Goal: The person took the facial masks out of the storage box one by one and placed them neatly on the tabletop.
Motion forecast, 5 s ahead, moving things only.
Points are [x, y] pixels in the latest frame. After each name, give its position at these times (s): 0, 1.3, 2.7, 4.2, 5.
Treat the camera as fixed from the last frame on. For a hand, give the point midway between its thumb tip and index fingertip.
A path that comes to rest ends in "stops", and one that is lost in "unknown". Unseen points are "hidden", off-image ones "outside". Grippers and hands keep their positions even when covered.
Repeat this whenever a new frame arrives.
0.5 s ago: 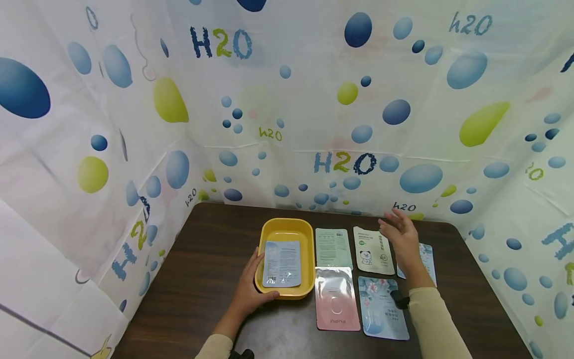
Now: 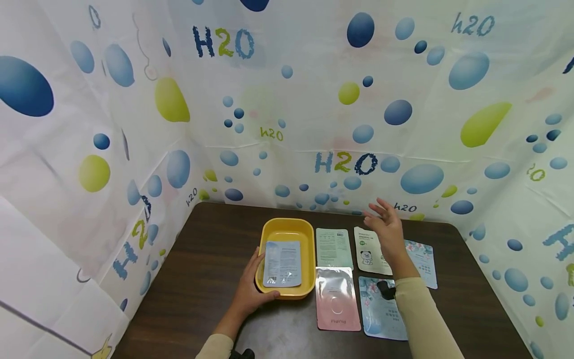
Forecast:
right hand: [366, 207] [324, 201] [295, 221] [286, 233] [280, 237]

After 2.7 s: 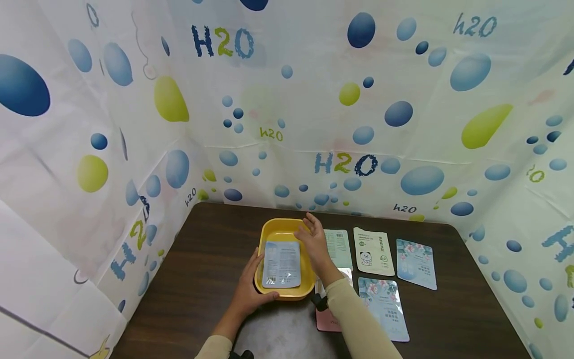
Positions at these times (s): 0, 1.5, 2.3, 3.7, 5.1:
light blue mask packet with printed text: [282, 264] [281, 265] [282, 268] [280, 266] [289, 252]
right hand: [295, 222] [285, 234] [279, 238] [274, 243] [287, 230]

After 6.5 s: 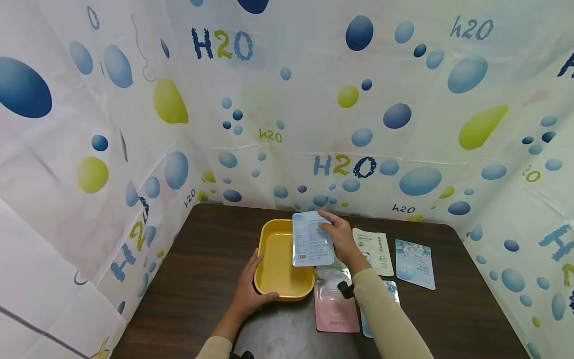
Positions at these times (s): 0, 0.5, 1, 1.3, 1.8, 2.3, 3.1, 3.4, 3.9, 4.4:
light blue mask packet with printed text: [312, 238] [328, 235] [347, 237] [360, 237] [383, 244] [407, 263] [424, 295] [426, 306] [426, 311] [426, 315]
right hand: [312, 217] [329, 214] [347, 216] [359, 218] [381, 223] [402, 239] [415, 272] [415, 286] [416, 296] [418, 296]

